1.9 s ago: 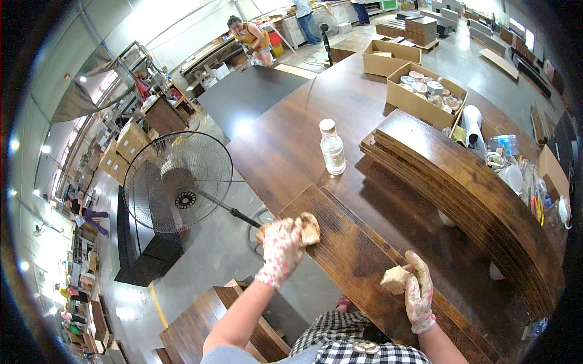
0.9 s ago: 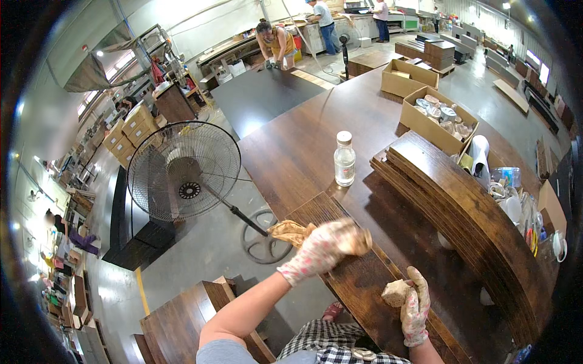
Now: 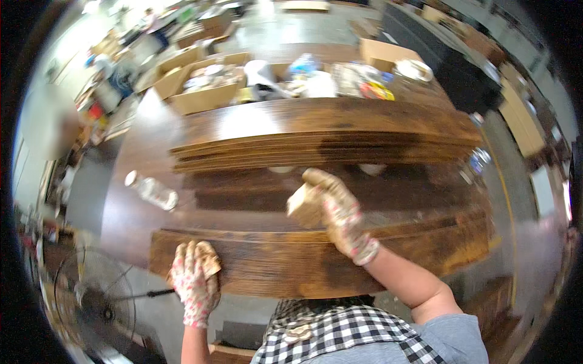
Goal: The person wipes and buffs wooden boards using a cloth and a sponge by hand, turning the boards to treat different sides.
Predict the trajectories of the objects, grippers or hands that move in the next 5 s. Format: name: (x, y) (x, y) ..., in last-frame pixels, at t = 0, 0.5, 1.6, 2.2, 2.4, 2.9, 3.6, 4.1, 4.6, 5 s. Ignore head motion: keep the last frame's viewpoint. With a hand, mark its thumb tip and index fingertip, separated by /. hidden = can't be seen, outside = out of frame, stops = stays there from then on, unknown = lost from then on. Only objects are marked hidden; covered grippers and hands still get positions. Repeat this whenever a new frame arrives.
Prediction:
stained brown cloth: (206, 260) (322, 261) (423, 259) (465, 241) (468, 234) (465, 237) (448, 263) (434, 252) stops
small beige sponge: (304, 204) (467, 210) (491, 258) (467, 299) (479, 256) (486, 250) (476, 263) (484, 242) (482, 235) (484, 241)
left hand: (207, 274)/(197, 249) (314, 273)/(323, 248) (413, 279)/(431, 244) (453, 251)/(468, 239) (459, 247)/(473, 233) (455, 247)/(472, 237) (440, 267)/(450, 261) (424, 259)/(441, 241) stops
right hand: (328, 196)/(318, 174) (480, 213)/(482, 203) (496, 263)/(496, 254) (471, 299)/(471, 293) (482, 265)/(486, 257) (490, 259)/(492, 251) (478, 274)/(479, 262) (482, 248)/(489, 238) (480, 241)/(484, 230) (482, 246)/(486, 235)

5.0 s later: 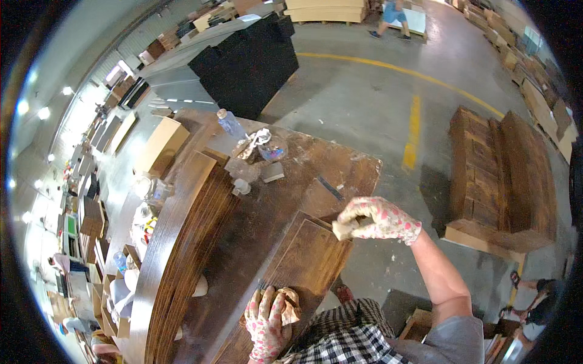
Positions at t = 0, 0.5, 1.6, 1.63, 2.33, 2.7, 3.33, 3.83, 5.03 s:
stained brown cloth: (287, 306) (295, 290) (246, 252) (236, 266) (253, 329) (241, 353) outside outside outside
small beige sponge: (343, 229) (340, 290) (295, 294) (301, 279) (351, 237) (304, 332) (291, 329) (273, 350) outside
left hand: (287, 318)/(282, 295) (289, 303)/(291, 278) (244, 263)/(243, 252) (235, 275)/(234, 262) (260, 337)/(253, 326) (250, 363)/(241, 355) outside outside outside
right hand: (347, 236)/(339, 220) (352, 295)/(338, 285) (304, 299)/(298, 281) (309, 291)/(306, 270) (351, 245)/(356, 227) (311, 332)/(304, 318) (292, 333)/(294, 325) (276, 352)/(273, 347) outside

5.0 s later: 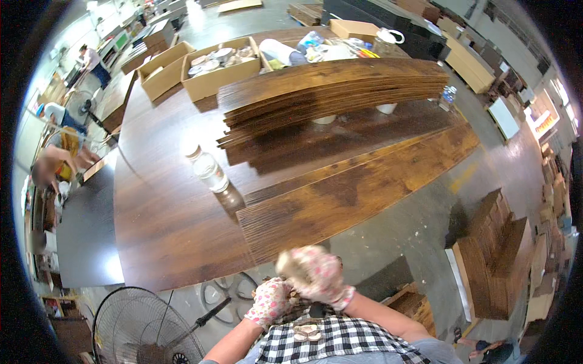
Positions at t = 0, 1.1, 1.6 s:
stained brown cloth: (293, 296) (327, 213) (409, 181)
small beige sponge: (288, 265) (412, 195) (443, 116)
left hand: (293, 299)/(289, 292) (326, 219)/(329, 200) (419, 195)/(418, 168)
right hand: (290, 276)/(292, 254) (410, 202)/(414, 188) (445, 118)/(441, 115)

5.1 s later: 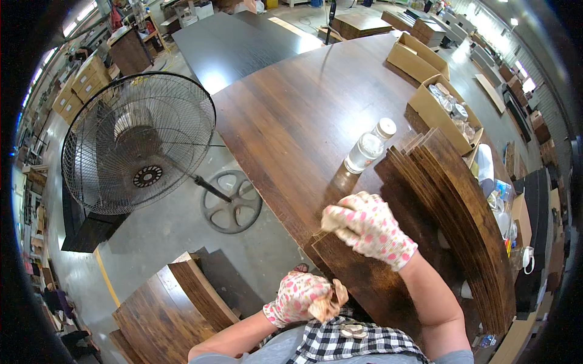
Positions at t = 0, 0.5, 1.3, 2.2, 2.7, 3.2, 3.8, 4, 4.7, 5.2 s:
stained brown cloth: (328, 301) (340, 296) (338, 289) (362, 280) (378, 300) (407, 340) (416, 337) (419, 338) (439, 358) (428, 348)
small beige sponge: (331, 219) (356, 196) (367, 211) (437, 303) (434, 308) (444, 336) (461, 360) outside outside outside
left hand: (328, 300)/(328, 287) (338, 301)/(340, 288) (336, 298)/(341, 282) (354, 288)/(357, 275) (370, 306)/(372, 293) (400, 346)/(405, 333) (411, 343)/(420, 334) (414, 343)/(421, 335) outside (426, 355)/(445, 346)
right hand: (337, 234)/(330, 217) (359, 209)/(359, 190) (367, 230)/(376, 208) (429, 312)/(437, 304) (432, 316)/(436, 312) (443, 341)/(446, 338) outside/(460, 362) outside outside outside

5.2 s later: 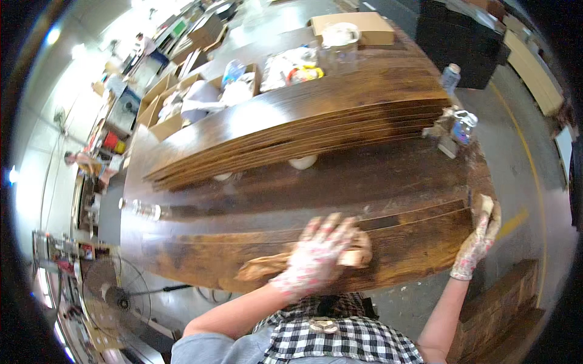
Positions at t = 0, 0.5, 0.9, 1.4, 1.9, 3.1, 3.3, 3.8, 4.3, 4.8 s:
stained brown cloth: (314, 258) (172, 263) (148, 265) (156, 259) (215, 254) (149, 271) (121, 272) (176, 296) (175, 213) (175, 200)
small beige sponge: (484, 206) (451, 192) (361, 188) (352, 190) (334, 192) (524, 207) (525, 202) (503, 215) (501, 137) (453, 76)
long dark wooden board: (328, 266) (328, 266) (328, 266) (328, 266) (328, 266) (313, 260) (299, 269) (298, 269) (280, 161) (282, 117)
left hand: (338, 261)/(351, 230) (180, 252)/(178, 236) (158, 249)/(153, 237) (167, 260)/(162, 244) (235, 269)/(236, 247) (131, 254)/(132, 246) (114, 265)/(114, 258) (144, 272)/(149, 268) (142, 189)/(148, 188) (152, 171)/(161, 170)
right hand: (488, 211)/(495, 201) (450, 204)/(466, 186) (362, 192)/(378, 171) (351, 194)/(372, 173) (337, 198)/(357, 175) (530, 201)/(525, 193) (534, 205)/(525, 195) (510, 220)/(502, 205) (511, 145)/(499, 131) (464, 71)/(458, 70)

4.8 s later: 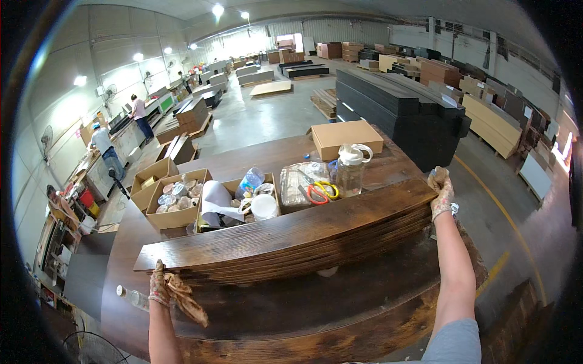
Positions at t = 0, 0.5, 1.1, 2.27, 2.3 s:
stained brown cloth: (184, 297) (179, 302) hidden (174, 354) (165, 359)
small beige sponge: (438, 178) (406, 188) (251, 289) (222, 323) (226, 321)
long dark wooden board: (301, 227) (282, 231) (248, 227) (181, 299) (181, 299)
left hand: (159, 261)/(169, 263) (170, 258)/(170, 272) (176, 260)/(171, 265) (190, 360)/(166, 331) outside/(142, 333)
right hand: (447, 172)/(442, 172) (413, 188)/(406, 180) (266, 326)/(218, 316) (249, 328)/(203, 306) (247, 328)/(201, 302)

